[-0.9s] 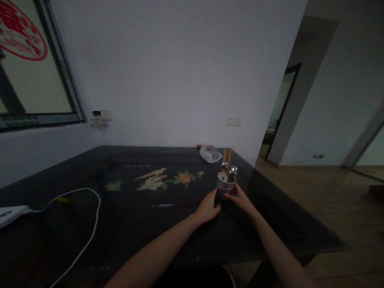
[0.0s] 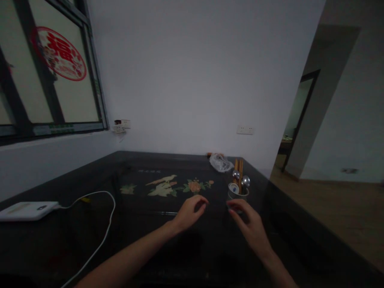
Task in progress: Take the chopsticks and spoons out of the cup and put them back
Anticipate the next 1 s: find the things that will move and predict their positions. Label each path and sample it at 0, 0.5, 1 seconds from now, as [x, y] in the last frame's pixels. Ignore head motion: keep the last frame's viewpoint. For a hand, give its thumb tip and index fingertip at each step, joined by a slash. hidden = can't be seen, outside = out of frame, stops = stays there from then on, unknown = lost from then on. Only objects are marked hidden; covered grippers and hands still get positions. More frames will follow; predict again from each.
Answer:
left hand: [205, 205]/[209, 204] [194, 213]/[187, 221] [193, 215]/[187, 223]
right hand: [230, 209]/[229, 204] [203, 215]/[206, 222] [203, 213]/[207, 220]

